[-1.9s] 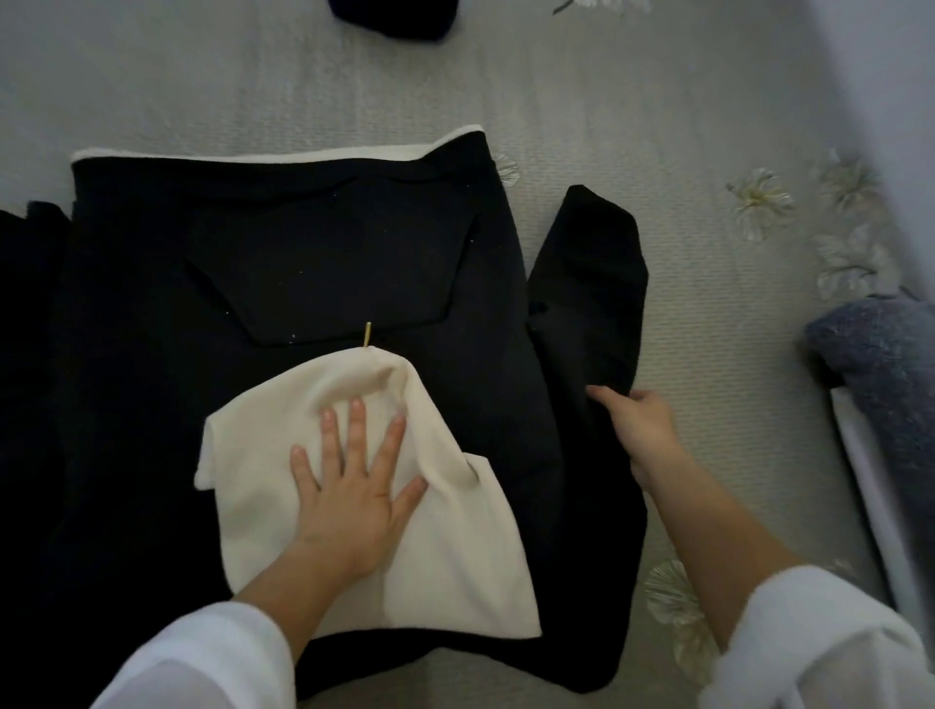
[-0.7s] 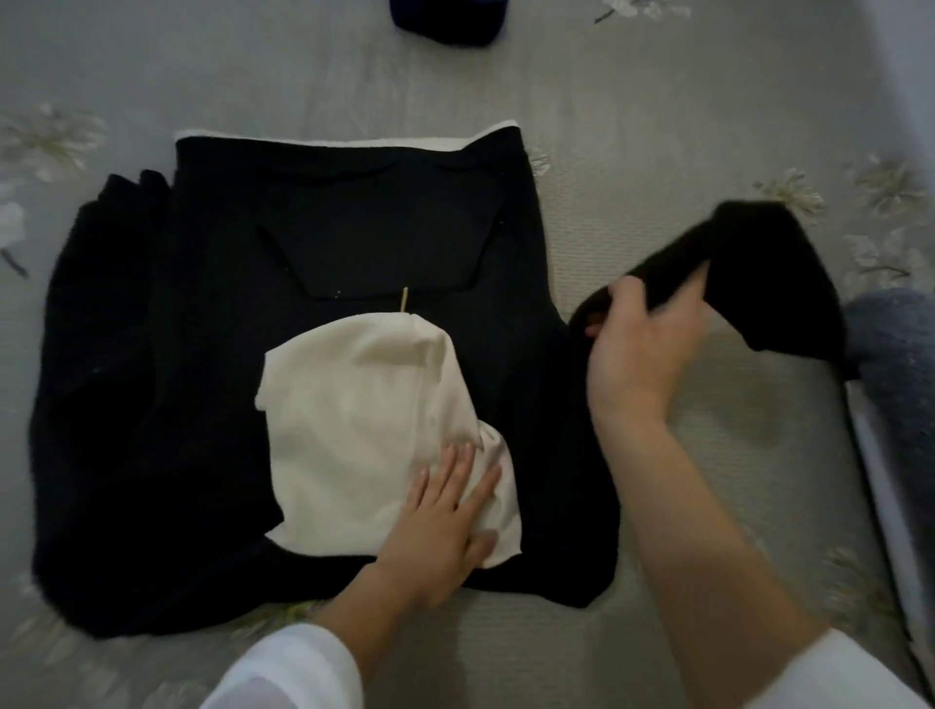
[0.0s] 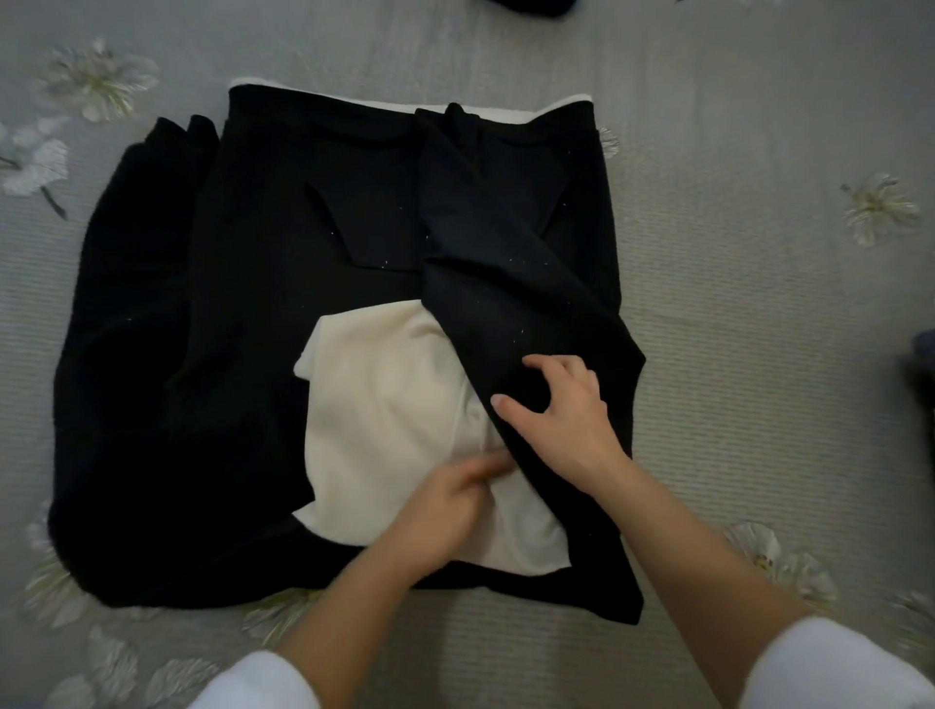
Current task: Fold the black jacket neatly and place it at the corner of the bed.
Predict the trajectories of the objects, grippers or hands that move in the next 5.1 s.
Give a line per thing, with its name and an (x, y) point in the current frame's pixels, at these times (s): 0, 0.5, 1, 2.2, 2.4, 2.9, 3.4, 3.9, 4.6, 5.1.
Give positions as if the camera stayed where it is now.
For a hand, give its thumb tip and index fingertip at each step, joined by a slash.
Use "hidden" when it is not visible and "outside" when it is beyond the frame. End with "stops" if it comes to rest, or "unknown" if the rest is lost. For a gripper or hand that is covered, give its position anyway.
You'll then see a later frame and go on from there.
black jacket with cream hood: (402, 344) (412, 321) (461, 323) (406, 335) (406, 335) (294, 323) (275, 340) (264, 346) (381, 336) (408, 338)
left hand: (477, 486)/(522, 446) (487, 291)/(506, 310) (508, 159)/(511, 161) (318, 303)/(320, 249) (89, 325)/(64, 289) outside outside outside (189, 489)/(144, 394) (239, 536)/(249, 429)
right hand: (496, 392)/(521, 353) (486, 398)/(529, 331) (550, 401)/(540, 345) (398, 355)/(421, 296) (255, 383)/(263, 318) (217, 420)/(244, 342) (161, 523)/(158, 420) (172, 534)/(178, 467) (328, 311)/(364, 313) (442, 290)/(448, 267)

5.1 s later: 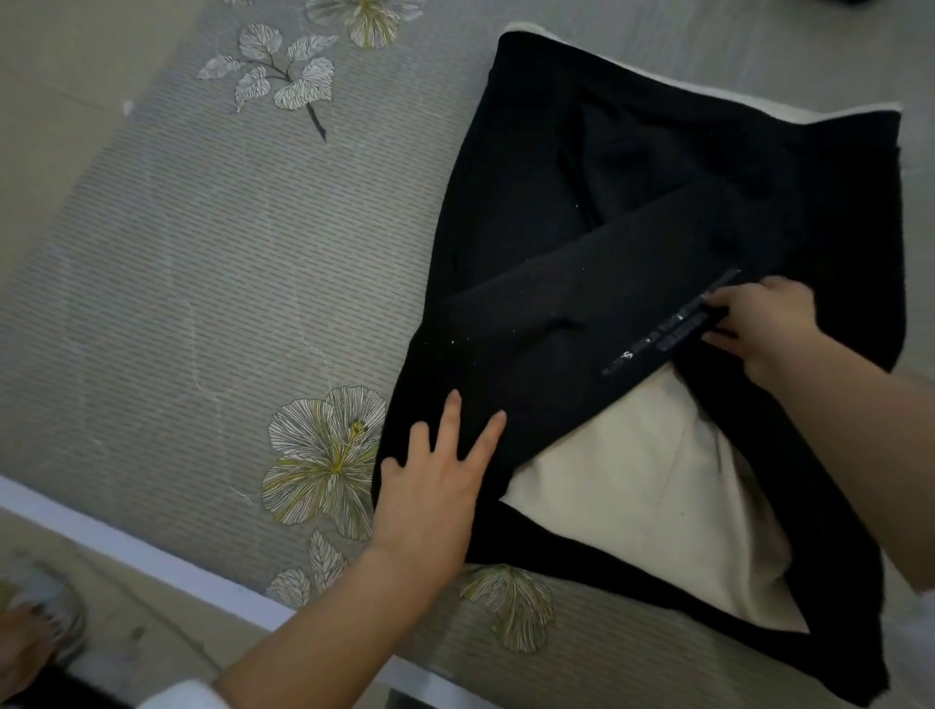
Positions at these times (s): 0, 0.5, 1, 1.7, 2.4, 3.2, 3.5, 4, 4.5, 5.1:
black jacket with cream hood: (650, 336) (657, 338) (657, 338) (669, 351) (706, 650) (655, 428) (629, 421) (647, 417) (647, 417) (637, 423)
left hand: (462, 490)/(500, 392) (530, 456)/(539, 387) (531, 487)/(508, 391) (519, 525)/(584, 472) outside (554, 255)/(531, 233) (523, 247)/(511, 195) (636, 401)/(623, 331) (630, 396)/(619, 328) (462, 391)/(432, 390)
right hand: (707, 296)/(716, 272) (660, 335)/(714, 264) (704, 504)/(716, 425) (783, 609)/(731, 516) outside (856, 328)/(886, 328) (813, 315)/(839, 308) (723, 405)/(749, 347) (743, 397)/(750, 346) (860, 453)/(870, 445)

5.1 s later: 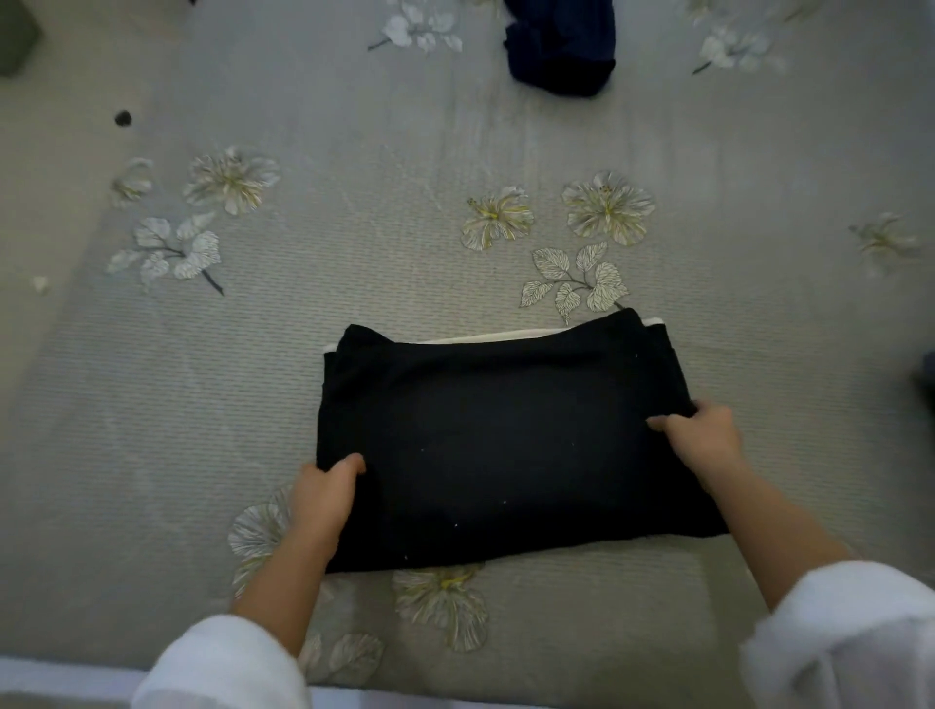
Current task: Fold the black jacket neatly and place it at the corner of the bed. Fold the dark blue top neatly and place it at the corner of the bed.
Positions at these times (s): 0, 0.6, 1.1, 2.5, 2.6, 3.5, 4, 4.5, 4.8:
black jacket with cream hood: (504, 446) (709, 556) outside outside outside outside hidden hidden hidden
left hand: (364, 464)/(347, 468) (569, 494)/(563, 459) outside outside outside (888, 638)/(831, 525) outside unknown
right hand: (652, 421)/(663, 411) outside outside outside outside outside outside/(83, 691) outside outside

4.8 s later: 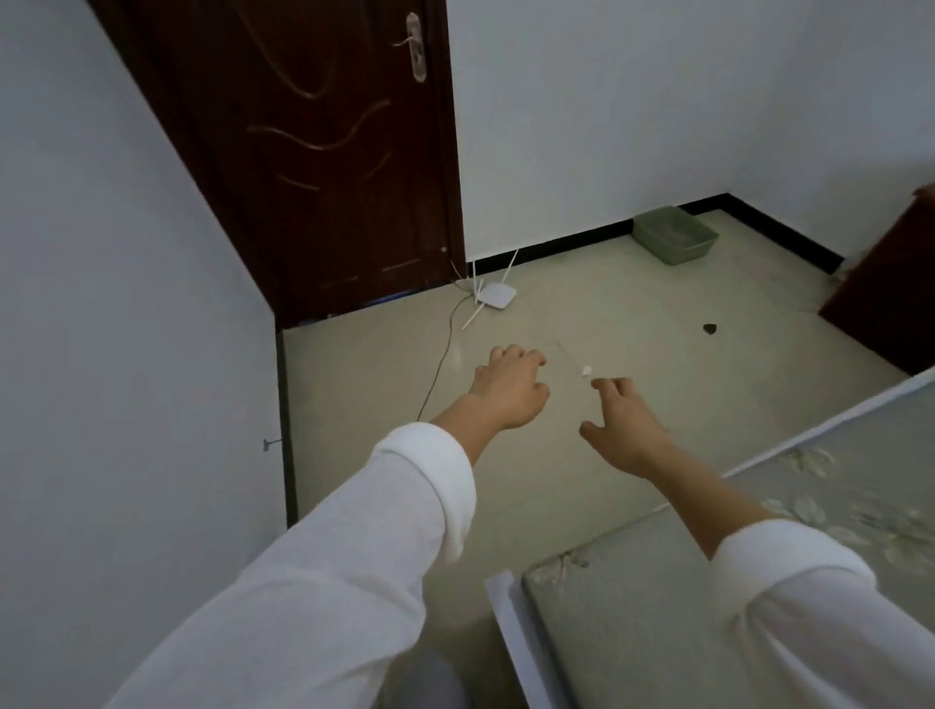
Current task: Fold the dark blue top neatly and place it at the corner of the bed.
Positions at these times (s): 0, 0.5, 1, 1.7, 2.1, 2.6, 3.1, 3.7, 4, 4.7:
left hand: (539, 381)/(539, 354) (515, 246)/(525, 235) (661, 213)/(675, 206) outside outside outside outside outside outside outside
right hand: (580, 422)/(597, 381) (539, 275)/(559, 256) (688, 242)/(715, 228) outside outside outside outside outside outside outside

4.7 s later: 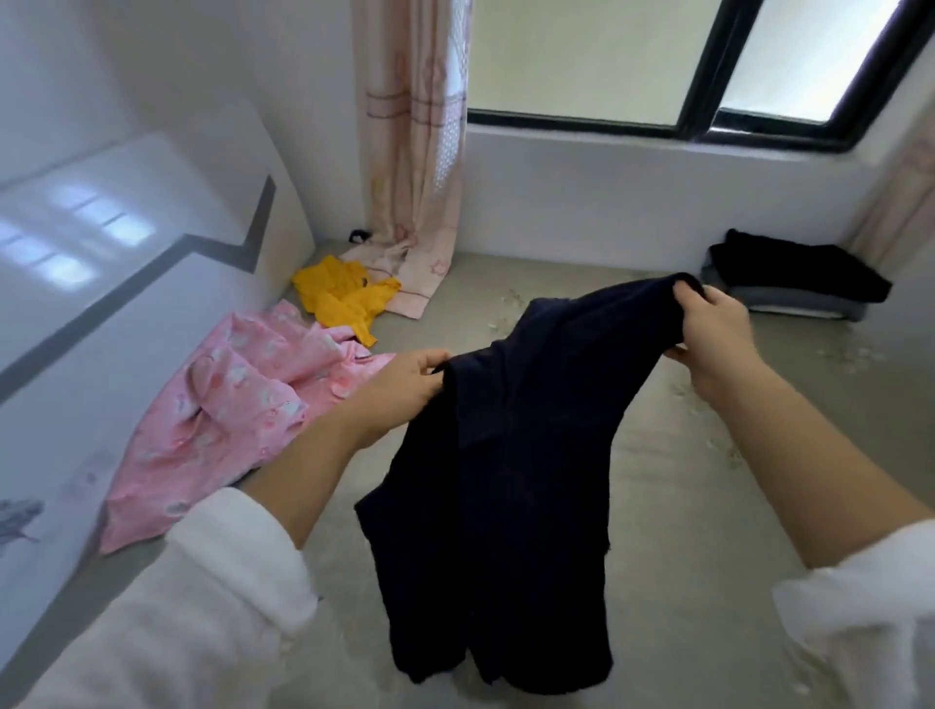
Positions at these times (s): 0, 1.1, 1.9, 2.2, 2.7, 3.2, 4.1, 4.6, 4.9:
dark blue long-sleeved top: (511, 482) (575, 477) (612, 487) (604, 481) (581, 496) (569, 371) (556, 492) (547, 525) (545, 531)
left hand: (470, 369)/(483, 375) (537, 426)/(531, 431) (572, 457)/(558, 414) (576, 466)/(579, 466) (425, 440)/(432, 420) (409, 283)/(418, 292) (411, 605)/(417, 563) (483, 683)/(471, 634) outside/(522, 704)
right hand: (675, 281)/(661, 286) (637, 347)/(614, 327) (645, 341)/(629, 358) (649, 320)/(642, 342) (785, 466)/(783, 449) (744, 321)/(727, 334) (698, 605)/(693, 568) (621, 687)/(616, 646) outside

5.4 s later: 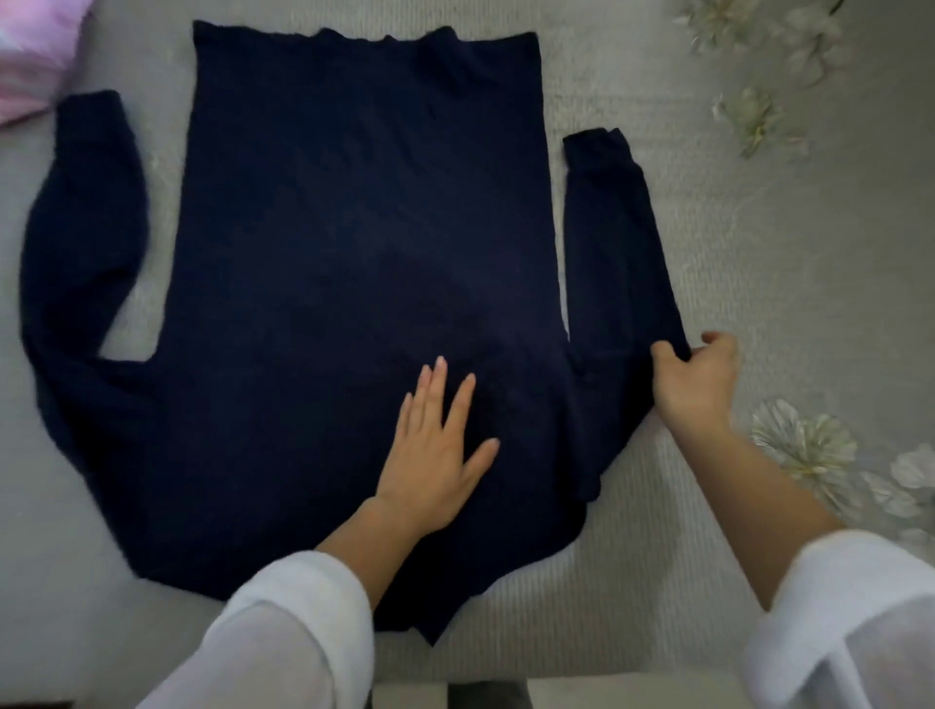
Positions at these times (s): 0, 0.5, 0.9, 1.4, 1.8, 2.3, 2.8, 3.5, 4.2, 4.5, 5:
dark blue long-sleeved top: (358, 314) (370, 298) (372, 290) (361, 302) (351, 309) (383, 320) (384, 304) (382, 291) (372, 296) (372, 296) (362, 311)
left hand: (498, 437)/(467, 366) (534, 443)/(492, 377) (543, 439)/(500, 375) (531, 438)/(493, 380) (507, 434)/(491, 374) (399, 193)/(408, 224) (309, 157)/(322, 164) (306, 167)/(315, 158) (360, 237)/(357, 191) (205, 235)/(189, 188) (47, 280)/(59, 300)
right hand: (659, 343)/(703, 335) (782, 393)/(792, 392) (777, 319)/(786, 329) (497, 296)/(488, 257) (524, 343)/(536, 311) (496, 352)/(484, 325) (441, 375)/(429, 300) (478, 308)/(490, 273) (430, 330)/(446, 279) (321, 337)/(338, 283) (213, 380)/(231, 312)

